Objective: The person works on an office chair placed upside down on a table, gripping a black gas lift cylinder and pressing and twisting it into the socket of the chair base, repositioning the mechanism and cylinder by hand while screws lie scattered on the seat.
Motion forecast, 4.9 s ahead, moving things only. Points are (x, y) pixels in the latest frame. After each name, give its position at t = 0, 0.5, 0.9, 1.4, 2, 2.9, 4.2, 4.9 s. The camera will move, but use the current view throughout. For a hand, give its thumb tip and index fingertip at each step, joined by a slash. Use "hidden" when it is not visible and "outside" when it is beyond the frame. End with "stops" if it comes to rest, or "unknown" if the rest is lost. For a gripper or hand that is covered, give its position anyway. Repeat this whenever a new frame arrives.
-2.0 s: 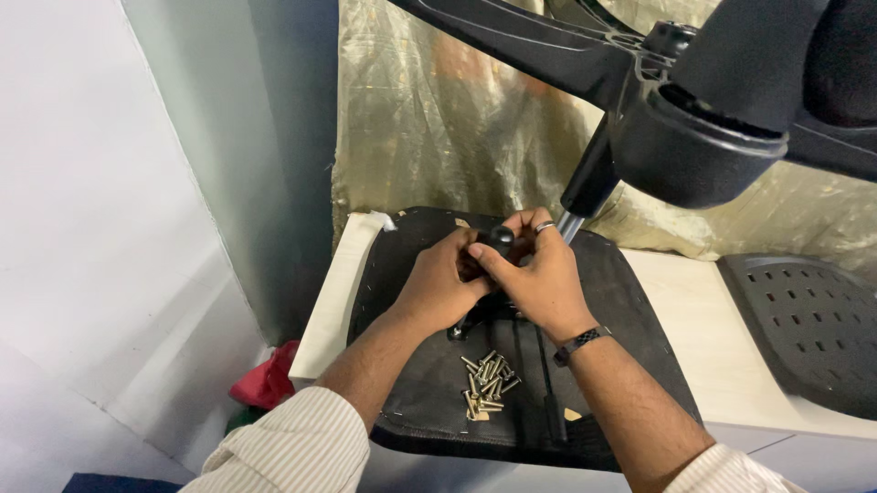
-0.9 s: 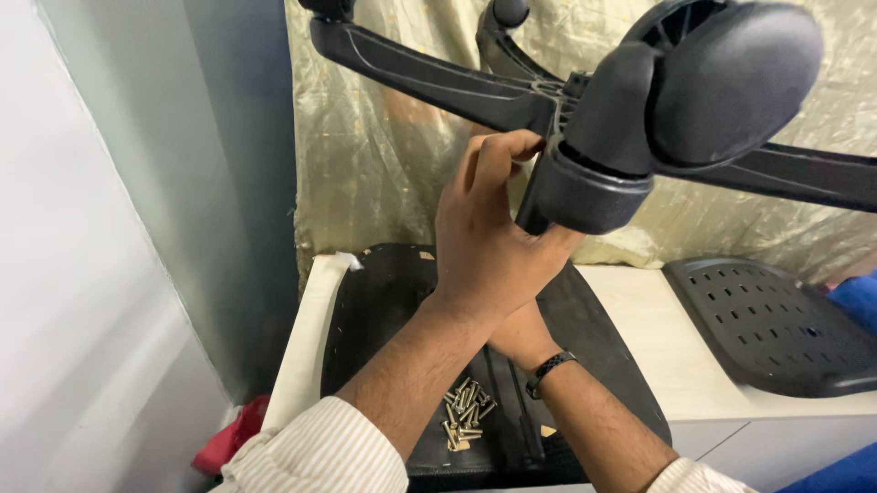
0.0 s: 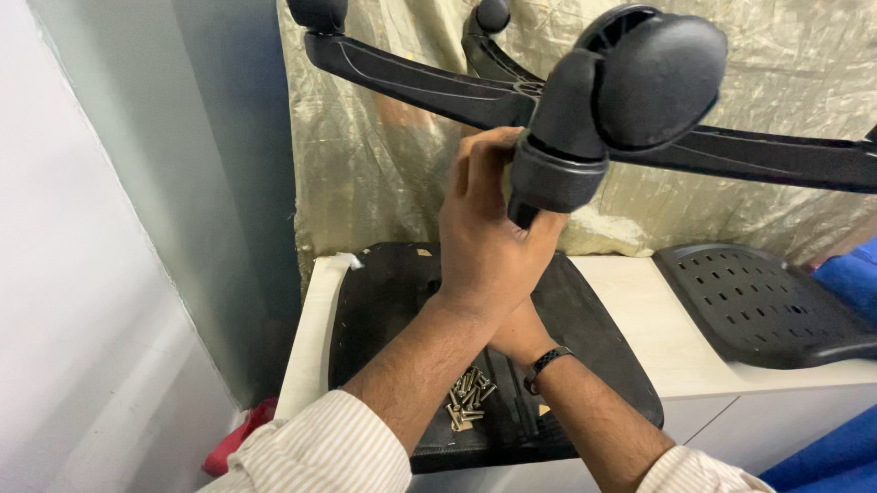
black five-star chair base with casters: (545, 104) (569, 101) (569, 104) (561, 105) stops
left hand: (571, 184)/(524, 138) (657, 237)/(596, 146) (659, 265)/(663, 167) (457, 298)/(435, 233) (455, 292)/(448, 270) (461, 299)/(441, 256) (453, 306)/(438, 290) (449, 292)/(439, 263)
right hand: (447, 301)/(456, 268) (442, 288)/(448, 257) (439, 278)/(448, 256) (437, 273)/(475, 271) (443, 267)/(445, 248) (434, 276)/(425, 248) (440, 278)/(426, 254) (439, 273)/(434, 245)

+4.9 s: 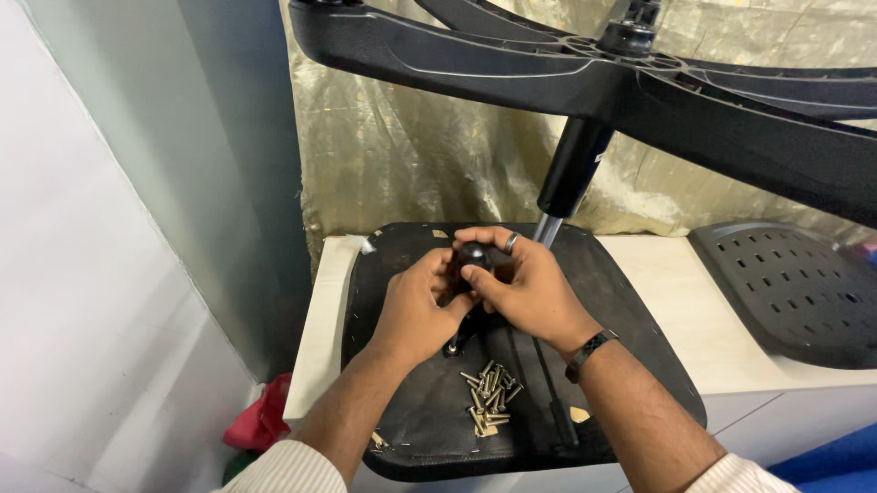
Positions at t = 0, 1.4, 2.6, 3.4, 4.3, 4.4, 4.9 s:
left hand: (476, 294)/(464, 261) (474, 295)/(460, 282) (472, 290)/(464, 275) (484, 301)/(470, 273) (472, 304)/(458, 278) stops
right hand: (465, 274)/(458, 241) (445, 266)/(451, 232) (455, 266)/(462, 238) (467, 272)/(465, 249) (456, 269)/(458, 243) (455, 263)/(455, 238) (454, 259)/(449, 242)

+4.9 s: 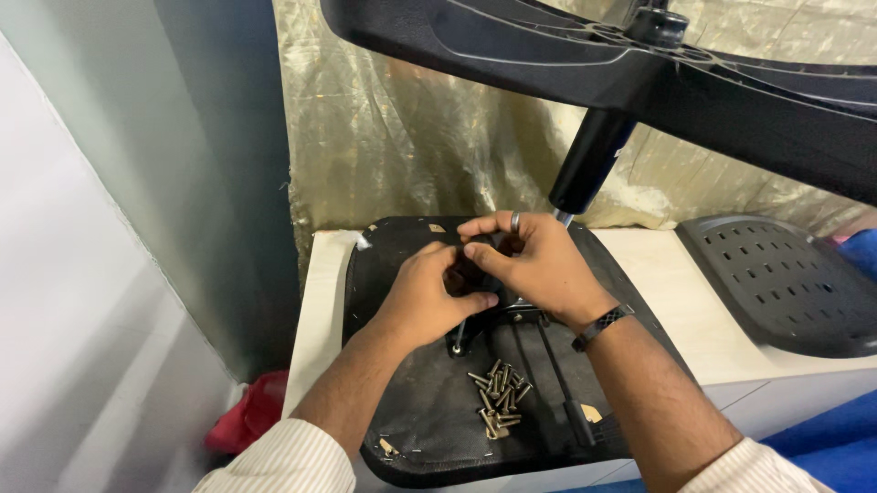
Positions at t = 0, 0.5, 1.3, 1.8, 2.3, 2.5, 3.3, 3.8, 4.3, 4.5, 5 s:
left hand: (486, 297)/(472, 272) (483, 279)/(471, 250) (491, 291)/(472, 277) (489, 290)/(470, 279) (489, 296)/(479, 271) (490, 294)/(473, 273) (480, 290)/(466, 278) (486, 290)/(470, 270) (484, 294)/(480, 270) (480, 292)/(469, 259) (492, 285)/(482, 251)
right hand: (470, 251)/(463, 234) (470, 253)/(464, 230) (474, 269)/(472, 234) (469, 271)/(477, 246) (472, 269)/(467, 242) (461, 272)/(472, 245) (466, 264)/(459, 230) (463, 265)/(471, 243) (482, 263)/(475, 225) (469, 272)/(473, 248) (473, 265)/(486, 244)

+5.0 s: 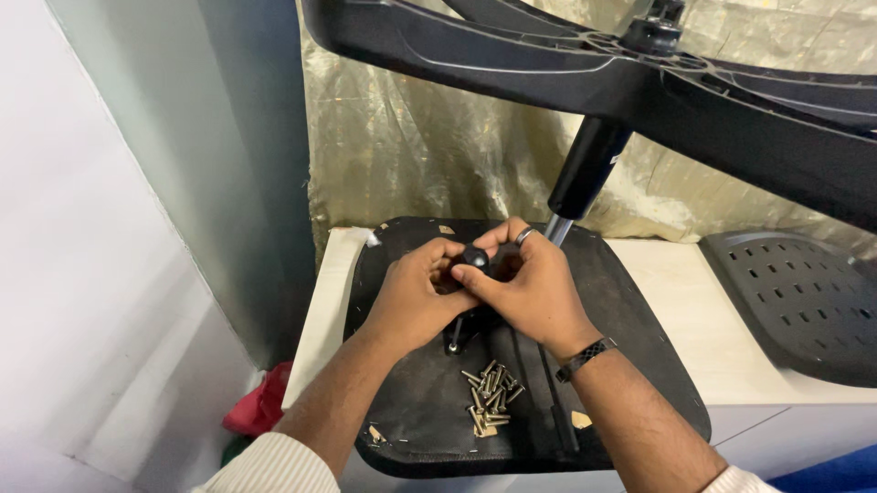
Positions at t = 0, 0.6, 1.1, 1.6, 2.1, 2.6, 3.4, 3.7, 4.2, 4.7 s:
left hand: (481, 291)/(474, 257) (492, 301)/(473, 270) (484, 301)/(471, 265) (473, 295)/(473, 271) (477, 299)/(473, 263) (481, 306)/(473, 266) (478, 295)/(475, 264) (482, 297)/(473, 259) (481, 304)/(471, 287) (483, 301)/(467, 270)

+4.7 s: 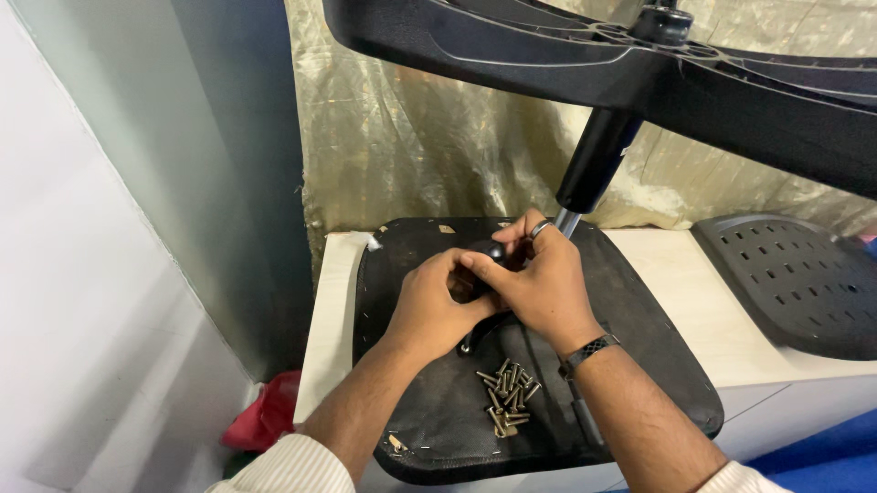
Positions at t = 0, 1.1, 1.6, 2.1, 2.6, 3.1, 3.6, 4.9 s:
left hand: (500, 297)/(480, 266) (505, 296)/(493, 252) (492, 288)/(489, 256) (484, 286)/(481, 272) (480, 285)/(471, 259) (491, 295)/(486, 269) (488, 285)/(477, 267) (489, 294)/(484, 264)
right hand: (466, 258)/(503, 246) (484, 270)/(504, 258) (493, 273)/(489, 240) (489, 272)/(482, 238) (476, 271)/(469, 228) (477, 273)/(471, 238) (475, 267)/(484, 234) (473, 268)/(504, 247)

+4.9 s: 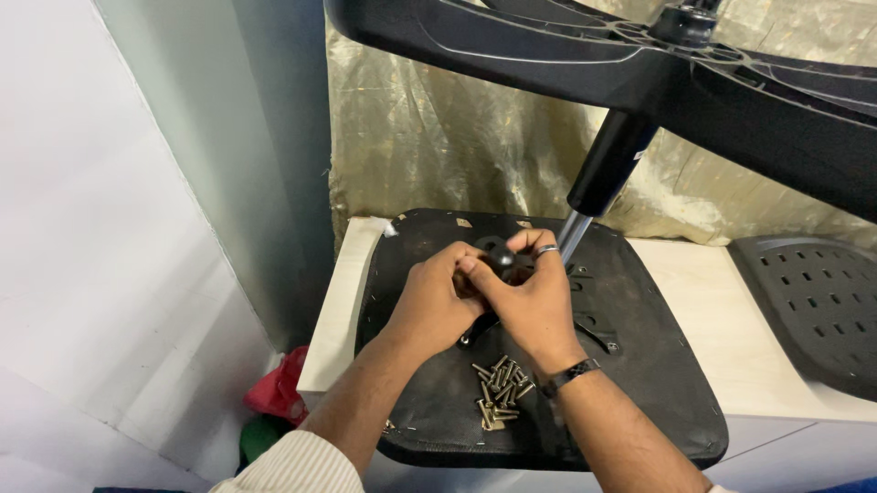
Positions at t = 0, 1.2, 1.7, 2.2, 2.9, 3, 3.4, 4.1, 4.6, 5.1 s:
black-handled screwdriver: (492, 274) (491, 273) (489, 288) (494, 277) (473, 269) (477, 269) (491, 278) (485, 277) (477, 271) (482, 270)
left hand: (488, 295)/(486, 265) (495, 294)/(475, 241) (465, 331)/(453, 292) (469, 339)/(461, 327) (466, 328)/(469, 328) (467, 331)/(468, 328) (467, 334)/(469, 327) (498, 283)/(489, 263) (499, 295)/(483, 240) (492, 290)/(480, 252)
right hand: (473, 267)/(508, 249) (477, 257)/(482, 230) (482, 258)/(522, 257) (503, 245)/(542, 251) (472, 270)/(474, 250) (476, 268)/(488, 255) (474, 240)/(498, 236) (483, 226)/(492, 240) (479, 257)/(482, 232) (469, 252)/(492, 234)

